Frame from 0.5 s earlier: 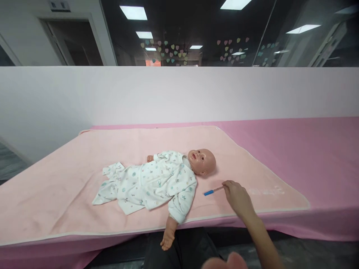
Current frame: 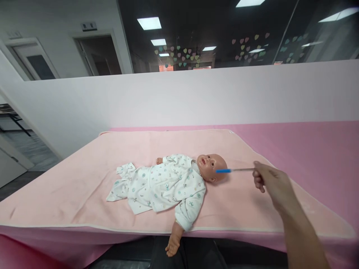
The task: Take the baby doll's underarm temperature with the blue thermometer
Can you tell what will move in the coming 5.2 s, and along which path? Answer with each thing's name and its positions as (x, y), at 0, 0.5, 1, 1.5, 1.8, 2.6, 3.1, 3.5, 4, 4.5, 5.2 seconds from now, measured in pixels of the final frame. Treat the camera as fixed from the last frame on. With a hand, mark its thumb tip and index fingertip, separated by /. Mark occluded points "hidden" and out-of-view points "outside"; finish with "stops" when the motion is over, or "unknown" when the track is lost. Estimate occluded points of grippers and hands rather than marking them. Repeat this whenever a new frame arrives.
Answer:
blue-tipped thermometer: (236, 170) (213, 164) (212, 172) (224, 196) stops
right hand: (255, 164)/(256, 176) (225, 156)/(231, 170) (226, 159)/(234, 175) (234, 184)/(240, 200) (215, 179)/(213, 177) (190, 175)/(186, 178) (190, 176)/(185, 176) (192, 177)/(186, 173) (191, 176)/(186, 178) (191, 176)/(187, 180) (179, 182)/(174, 176)

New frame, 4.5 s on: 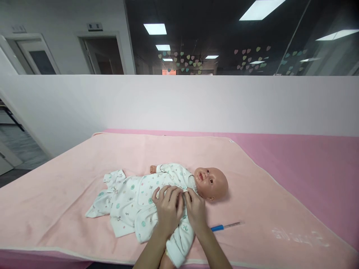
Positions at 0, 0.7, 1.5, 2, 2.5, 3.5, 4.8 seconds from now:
left hand: (180, 195)/(183, 192) (165, 199)/(170, 196) (162, 200)/(166, 202) (161, 202)/(166, 204) stops
right hand: (186, 192)/(182, 196) (173, 200)/(167, 192) (171, 197)/(167, 194) (172, 197)/(167, 195) stops

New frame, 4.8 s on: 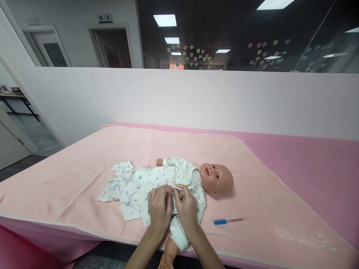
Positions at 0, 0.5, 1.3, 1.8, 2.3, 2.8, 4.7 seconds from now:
white patterned baby top: (164, 188) (164, 189) (163, 188) (164, 189) (163, 191) (164, 191) (163, 196)
left hand: (169, 193)/(172, 194) (170, 192)/(173, 188) (171, 194)/(174, 190) (171, 193)/(173, 189) (162, 197)/(164, 189) (158, 197)/(161, 192) (178, 180)/(181, 180)
right hand: (177, 189)/(175, 188) (175, 192)/(174, 191) (178, 192)/(178, 190) (177, 190)/(178, 190) (177, 193)/(172, 190) (165, 197)/(160, 193) unknown

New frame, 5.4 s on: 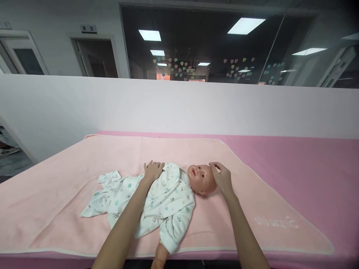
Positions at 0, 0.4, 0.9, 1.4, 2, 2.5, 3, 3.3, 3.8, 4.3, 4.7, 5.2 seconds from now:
blue-tipped thermometer: hidden hidden hidden hidden hidden hidden hidden (175, 163) (208, 186) (215, 213) (213, 210) (213, 210)
left hand: (163, 161)/(163, 165) (162, 166)/(162, 171) (163, 167)/(162, 172) (163, 167)/(162, 172) (182, 176)/(181, 174) (168, 164)/(169, 163) (168, 164)/(168, 162) (174, 168)/(177, 169) (180, 179)/(182, 178) (178, 177)/(180, 178) (174, 171)/(176, 171) (177, 178)/(180, 177)
right hand: (211, 164)/(210, 166) (211, 165)/(207, 165) (211, 165)/(204, 165) (212, 165)/(205, 166) (220, 164)/(215, 163) (184, 172)/(180, 176) (176, 167)/(178, 172) (197, 163)/(191, 171) (223, 186)/(218, 190) (228, 205)/(230, 209) (179, 183)/(174, 174) (180, 179)/(173, 177)

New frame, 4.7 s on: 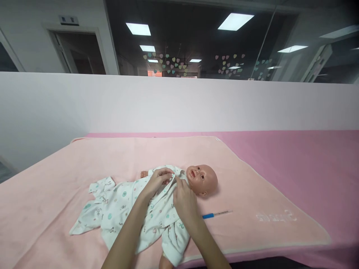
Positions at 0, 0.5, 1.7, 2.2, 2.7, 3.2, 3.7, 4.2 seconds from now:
left hand: (173, 175)/(175, 175) (177, 182)/(180, 181) (176, 183)/(178, 182) (177, 182)/(179, 184) (179, 183)/(180, 184) (179, 185)/(178, 187) (178, 185)/(180, 184) (167, 179)/(168, 178)
right hand: (179, 188)/(173, 178) (179, 184)/(173, 182) (180, 188)/(176, 185) (181, 186)/(179, 185) (183, 187)/(179, 186) (182, 186)/(183, 182) (182, 185)/(181, 183) (181, 189)/(175, 186)

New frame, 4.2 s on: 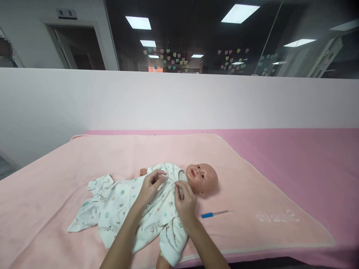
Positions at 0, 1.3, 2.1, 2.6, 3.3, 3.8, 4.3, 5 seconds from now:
left hand: (165, 177)/(167, 177) (163, 195)/(165, 192) (162, 197)/(165, 193) (160, 197)/(160, 202) (147, 209)/(144, 209) (147, 209)/(149, 207) (144, 208)/(143, 213) (148, 208)/(149, 200)
right hand: (179, 188)/(174, 185) (171, 193)/(164, 192) (171, 193)/(164, 194) (170, 194)/(164, 195) (165, 199)/(157, 195) (156, 203)/(150, 203) (157, 201)/(152, 201) (229, 209)/(224, 204)

